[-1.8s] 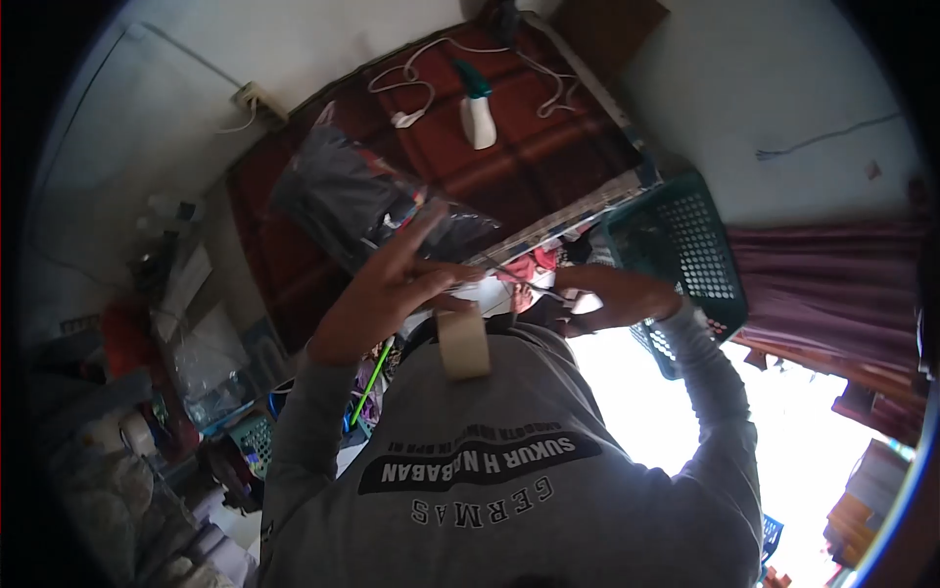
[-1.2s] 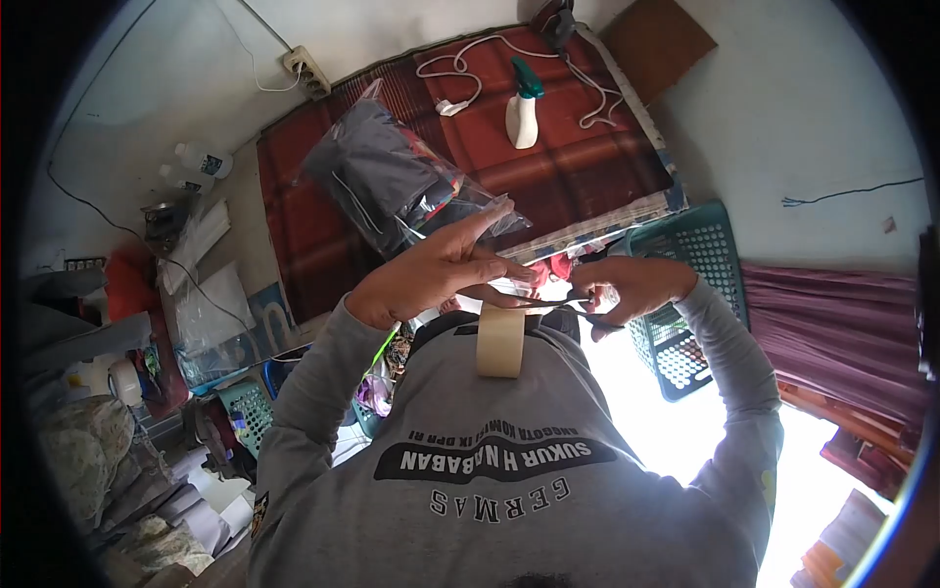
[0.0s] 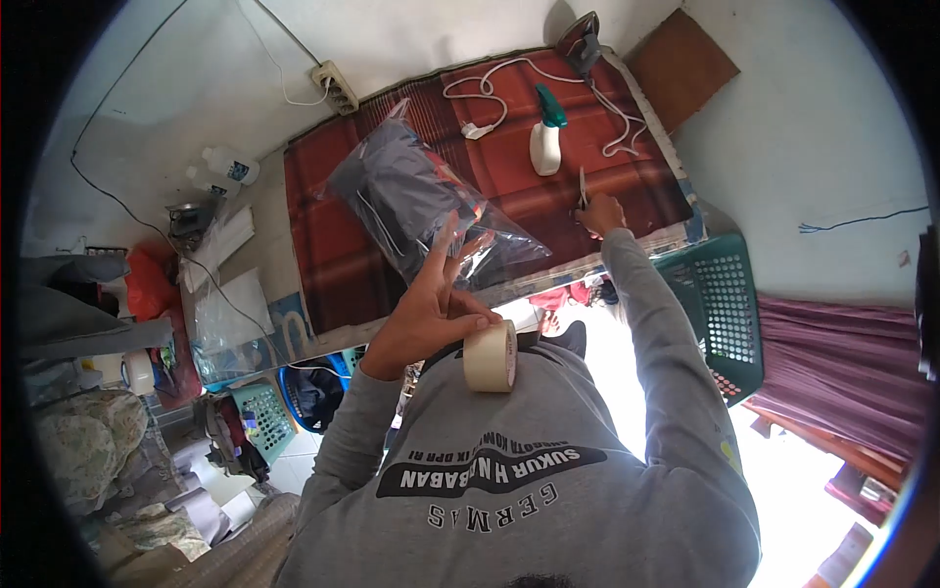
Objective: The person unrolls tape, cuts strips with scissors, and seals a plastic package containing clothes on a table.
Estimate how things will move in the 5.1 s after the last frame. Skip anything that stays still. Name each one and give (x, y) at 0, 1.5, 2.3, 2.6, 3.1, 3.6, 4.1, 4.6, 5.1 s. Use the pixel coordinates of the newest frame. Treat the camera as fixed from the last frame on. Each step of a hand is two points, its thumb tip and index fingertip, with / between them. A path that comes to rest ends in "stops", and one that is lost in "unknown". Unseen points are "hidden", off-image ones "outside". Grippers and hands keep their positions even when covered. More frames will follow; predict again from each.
roll of clear packing tape: (489, 357) (450, 393) (448, 374) (479, 362) (561, 333) (593, 333) (562, 362) (462, 381) (422, 384)
left hand: (486, 323)/(452, 218) (454, 357)/(486, 286) (453, 342)/(476, 263) (484, 329)/(501, 246) (566, 304)/(579, 215) (590, 298)/(606, 213) (568, 324)/(607, 252) (466, 345)/(499, 280) (421, 346)/(445, 287)
right hand: (574, 212)/(589, 218) (575, 292)/(568, 296) (626, 287)/(643, 287) (661, 270)/(666, 252) (656, 273)/(654, 261) (665, 284)/(666, 277) (646, 273)/(629, 257) (570, 308)/(574, 302) (550, 311)/(545, 313)

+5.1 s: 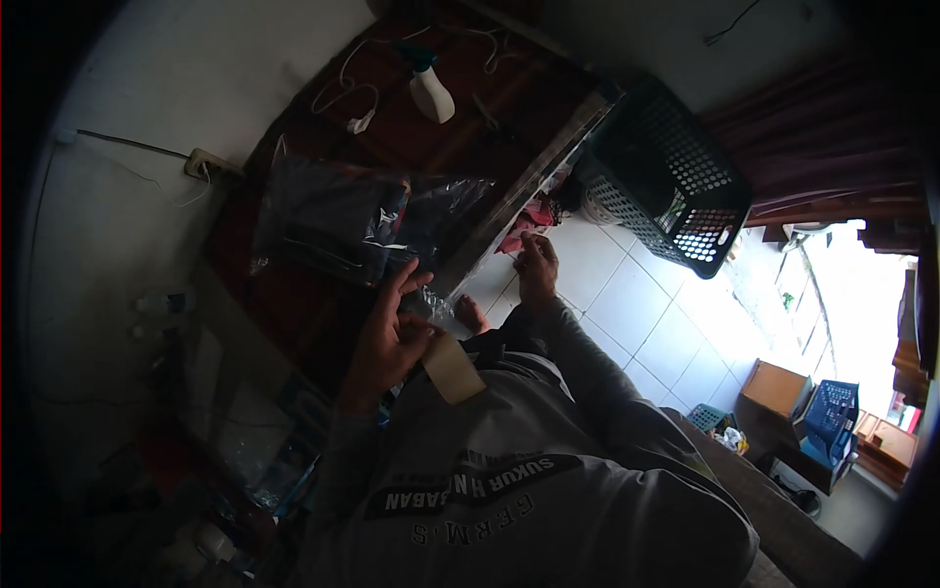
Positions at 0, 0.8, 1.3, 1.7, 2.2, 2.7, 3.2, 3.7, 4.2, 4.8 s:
roll of clear packing tape: (452, 369) (454, 375) (454, 367) (442, 348) (418, 334) (451, 336) (449, 339) (440, 321) (459, 280) (539, 236)
black-handled scissors: (492, 123) (492, 123) (492, 123) (492, 123) (492, 123) (492, 123) (492, 123) (491, 123) (528, 106) (591, 179)
left hand: (428, 333)/(413, 260) (434, 336)/(424, 262) (433, 331)/(422, 252) (417, 322)/(386, 255) (394, 298)/(358, 254) (372, 280)/(342, 236) (416, 298)/(433, 283) (396, 297)/(417, 282) (397, 245)/(425, 230) (483, 165)/(519, 171)
right hand: (526, 233)/(524, 239) (507, 227)/(508, 235) (503, 229)/(520, 239) (471, 289)/(467, 271) (424, 314)/(417, 283) (440, 304)/(438, 301) (446, 302)/(442, 293) (495, 137)/(506, 132) (541, 113)/(540, 98) (643, 186)/(602, 165)

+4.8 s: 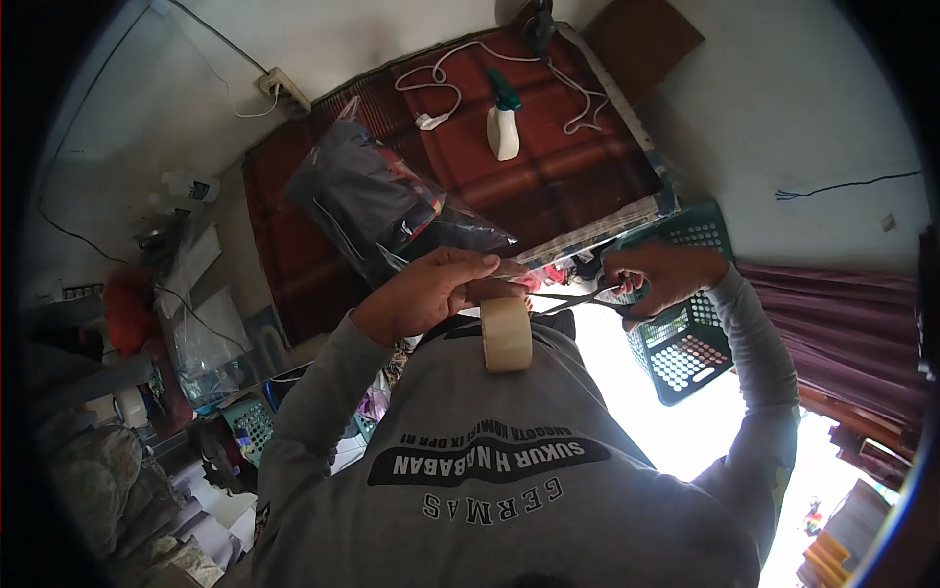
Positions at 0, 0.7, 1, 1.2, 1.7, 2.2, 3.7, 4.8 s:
roll of clear packing tape: (507, 335) (504, 347) (507, 351) (511, 348) (501, 348) (461, 363) (304, 363) hidden
black-handled scissors: (587, 297) (556, 288) (556, 289) (561, 291) (578, 190) (555, 179) stops
left hand: (491, 255)/(523, 270) (491, 259)/(523, 279) (495, 261)/(526, 282) (496, 259)/(528, 274) (480, 308)/(478, 261) (447, 339)/(411, 284) (301, 342)/(292, 304) (279, 272)/(276, 261)
right hand: (623, 331)/(604, 290) (588, 320)/(575, 275) (585, 313)/(589, 280) (594, 319)/(592, 280) (580, 211)/(602, 203) (527, 219)/(528, 208) (479, 292)/(479, 295) (483, 282)/(482, 283)

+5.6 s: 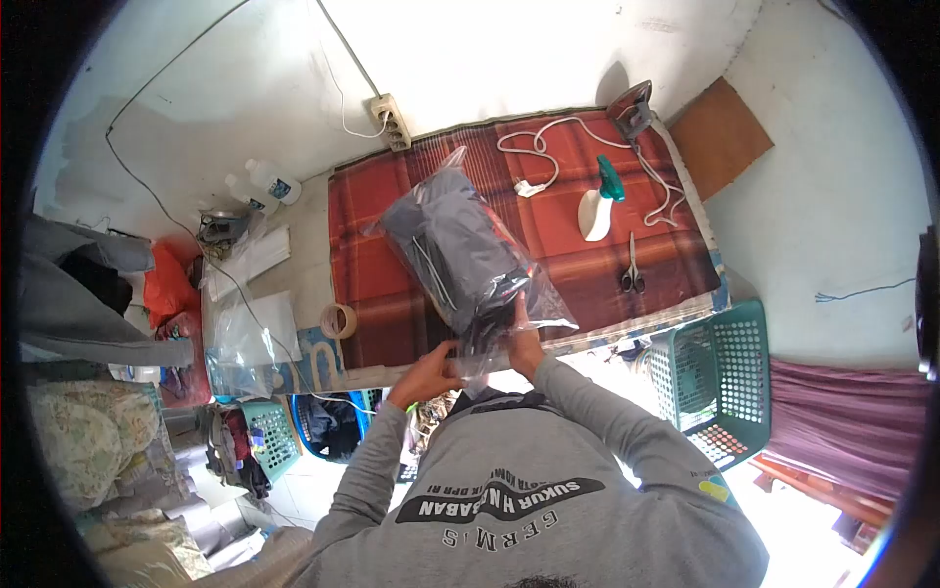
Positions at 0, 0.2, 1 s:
left hand: (462, 374)/(453, 342) (394, 261)/(388, 253) (389, 205)/(394, 207)
right hand: (514, 295)/(497, 308) (504, 297)/(494, 304) (485, 290)/(478, 288)

